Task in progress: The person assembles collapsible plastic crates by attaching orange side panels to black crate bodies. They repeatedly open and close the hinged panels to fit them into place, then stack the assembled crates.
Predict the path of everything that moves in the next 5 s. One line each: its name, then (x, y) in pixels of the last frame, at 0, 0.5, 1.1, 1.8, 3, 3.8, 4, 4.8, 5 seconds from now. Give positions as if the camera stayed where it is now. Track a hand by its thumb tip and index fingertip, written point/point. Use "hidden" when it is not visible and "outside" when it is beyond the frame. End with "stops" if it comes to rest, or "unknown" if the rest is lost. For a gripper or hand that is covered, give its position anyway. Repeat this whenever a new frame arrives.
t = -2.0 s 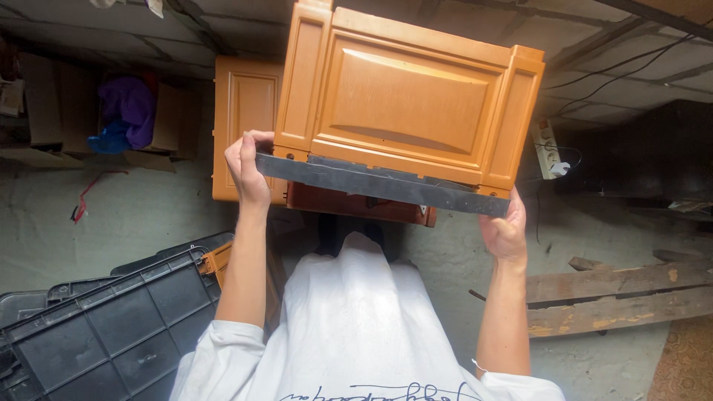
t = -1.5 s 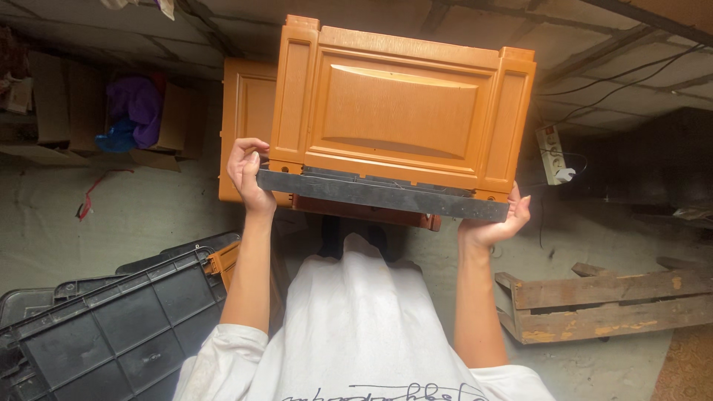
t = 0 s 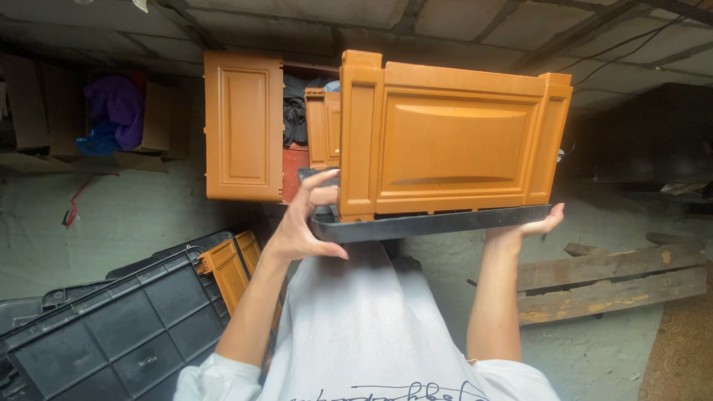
black plastic crate base: (429, 225) (437, 225) (419, 239) (372, 132) (373, 144) (375, 150) stops
orange side panel with corner posts: (455, 145) (451, 149) (424, 166) (397, 185) (380, 231) (365, 232) (366, 235) (381, 230) (384, 229)
orange side panel with corner posts: (323, 128) (318, 143) (412, 89) (367, 76) (388, 32) (396, 53) stops
left hand: (346, 258)/(332, 174) (359, 257)/(336, 176) (337, 221)/(328, 179) (313, 225)/(302, 196) (300, 226)/(296, 215) (296, 218)/(300, 206) (299, 220)/(302, 208) (307, 224)/(314, 208) (321, 239)/(313, 210)
right hand: (562, 205)/(540, 164) (570, 194)/(541, 148) (554, 203)/(525, 167) (495, 205)/(478, 190) (432, 211)/(430, 198) (419, 222)/(424, 204) (415, 223)/(420, 208) (441, 202)/(428, 206) (472, 216)/(455, 207)

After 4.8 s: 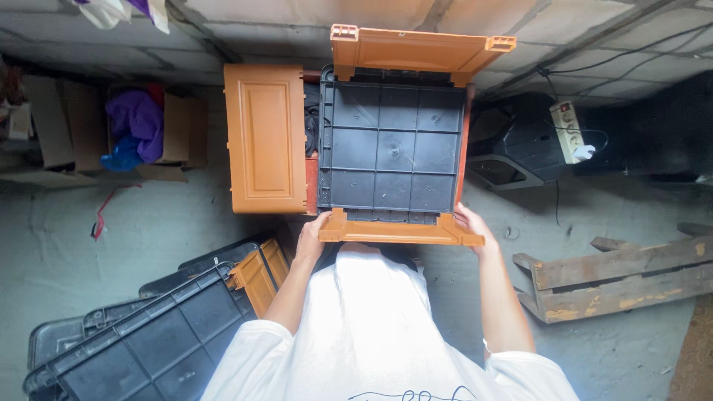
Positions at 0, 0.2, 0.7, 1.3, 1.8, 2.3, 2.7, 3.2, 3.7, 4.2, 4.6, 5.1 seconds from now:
black plastic crate base: (394, 149) (392, 149) (381, 141) stops
orange side panel with corner posts: (399, 232) (402, 230) (394, 222) (394, 222) (394, 222) (394, 222) (394, 222) (394, 222) (391, 215) (391, 215) (387, 215) (397, 223)
orange side panel with corner posts: (414, 52) (411, 53) (396, 44) stops
orange door panel with curved edge: (266, 138) (266, 138) (266, 138) (266, 138) (266, 138) (266, 138) (266, 138) (266, 138) (250, 134) (262, 132) (244, 124) (194, 161)
left hand: (325, 228)/(331, 212) (339, 242)/(330, 214) (372, 246)/(362, 217) (369, 252)/(355, 232) (325, 298)/(321, 297) (284, 291)/(280, 283) (275, 241)/(266, 236) (261, 192)/(254, 207) (252, 190)/(226, 200) (253, 191)/(234, 193) (219, 187)/(220, 190) (192, 234)/(195, 234)
right hand: (459, 202)/(445, 205) (492, 215)/(474, 206) (419, 238)/(433, 222) (425, 248)/(436, 219) (412, 265)/(409, 257) (351, 269)/(339, 261) (304, 211)/(308, 213) (305, 195)/(310, 192) (307, 208)/(313, 208) (307, 203)/(316, 197) (302, 219)/(308, 215) (334, 224)/(337, 219)

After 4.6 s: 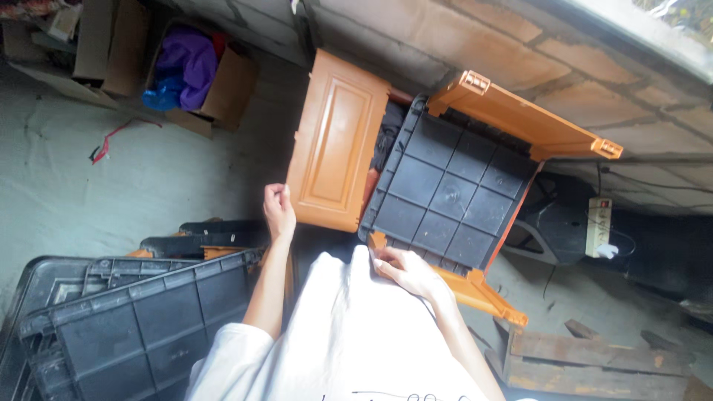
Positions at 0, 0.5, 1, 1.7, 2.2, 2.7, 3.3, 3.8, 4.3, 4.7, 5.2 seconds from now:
black plastic crate base: (451, 195) (457, 202) (447, 204) (442, 224) (449, 223) (444, 228) (450, 232) (466, 243) (463, 230) (451, 220) (458, 228)
orange side panel with corner posts: (457, 290) (462, 299) (437, 309) (467, 317) (482, 306) (457, 311) (456, 305) (457, 319) (442, 303) (447, 311) (457, 321)
orange side panel with corner posts: (521, 120) (523, 123) (543, 168) (498, 137) (499, 138) (498, 155) (507, 155) (510, 163) (510, 150) (489, 138) (492, 140)
orange door panel with curved edge: (339, 139) (292, 167) (275, 213) (307, 192) (331, 169) (330, 167) (339, 165) stops
left hand: (285, 188)/(284, 189) (253, 234)/(254, 233) (233, 285)/(234, 282) (265, 244)/(264, 244) (296, 217)/(296, 216) (314, 221)/(289, 212) (352, 273)/(352, 255) (398, 300)/(405, 289) (454, 313)/(449, 305) (449, 316)/(450, 312) (456, 329)/(461, 318)
right hand: (377, 265)/(376, 256) (404, 280)/(407, 274) (466, 327)/(462, 324) (458, 322)/(464, 331) (450, 302)/(456, 311) (394, 300)/(402, 305) (398, 293)/(410, 291) (507, 333)/(530, 327) (545, 285)/(551, 270) (490, 243)/(494, 233) (509, 232)/(498, 236)

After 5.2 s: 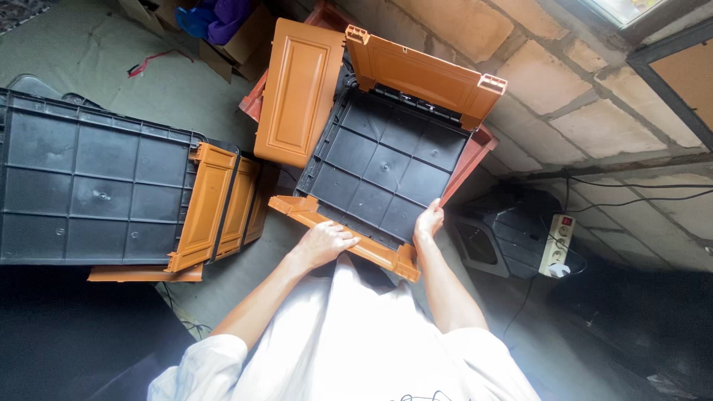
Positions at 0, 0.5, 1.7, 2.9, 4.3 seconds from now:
black plastic crate base: (384, 167) (410, 156) (392, 145) (399, 158) (401, 154)
orange side panel with corner posts: (348, 238) (345, 205) (313, 138) (310, 160) (311, 144)
orange side panel with corner posts: (421, 76) (492, 84) (485, 135) (475, 163) (475, 163)
left hand: (345, 245)/(354, 239) (339, 209)/(340, 207) (319, 128)/(301, 94) (305, 140)/(298, 128) (304, 199)/(304, 201)
right hand: (439, 196)/(432, 205) (447, 212)/(435, 212) (385, 197)/(380, 210) (356, 160)/(359, 136) (351, 223)/(347, 198)

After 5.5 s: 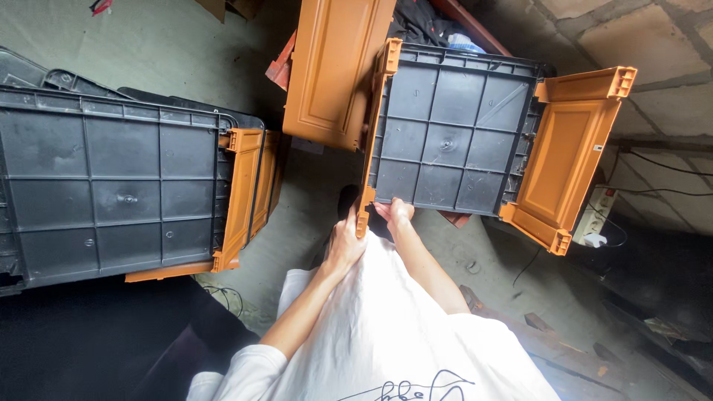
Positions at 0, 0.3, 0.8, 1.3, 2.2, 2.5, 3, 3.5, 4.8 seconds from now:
orange side panel with corner posts: (375, 136) (376, 135) (376, 133) (357, 124) (314, 150) (319, 120) (330, 47) (336, 46) (351, 40)
left hand: (363, 224)/(356, 196) (363, 222)/(357, 195) (366, 214)/(360, 194) (361, 219)/(363, 219) (300, 220)/(299, 211) (303, 187)/(300, 179) (307, 112)/(293, 99) (308, 113)/(296, 122) (420, 247)/(436, 227)
right hand: (395, 197)/(388, 199) (394, 195)/(385, 197) (387, 186)/(377, 194) (381, 193)/(373, 201) (378, 202)/(359, 206) (365, 176)/(357, 175) (376, 100)/(376, 106) (369, 118)/(383, 115) (499, 272)/(511, 268)

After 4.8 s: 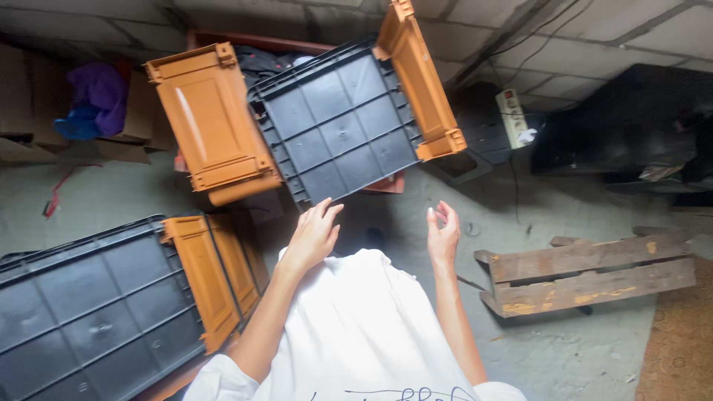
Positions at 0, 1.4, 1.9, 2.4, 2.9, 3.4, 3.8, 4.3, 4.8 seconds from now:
black plastic crate base: (338, 131) (330, 144) (332, 153) (332, 153) (329, 139) (324, 140) stops
orange side panel with corner posts: (419, 84) (414, 99) (419, 106) (421, 101) (413, 105) (409, 105) (407, 110) (411, 113) (411, 98)
left hand: (337, 228)/(339, 205) (371, 132)/(366, 95) (376, 140)/(372, 92) (375, 139)/(372, 94) (373, 173)/(370, 139) (370, 193)/(377, 170) (377, 196)/(386, 174) (376, 200)/(385, 177) (382, 197)/(378, 173)
right hand: (430, 212)/(442, 203) (421, 92)/(423, 103) (407, 56)/(408, 68) (420, 63)/(422, 73) (423, 141)/(429, 144) (426, 162)/(421, 164) (421, 164)/(417, 172) (422, 166)/(421, 175) (429, 194)/(418, 182)

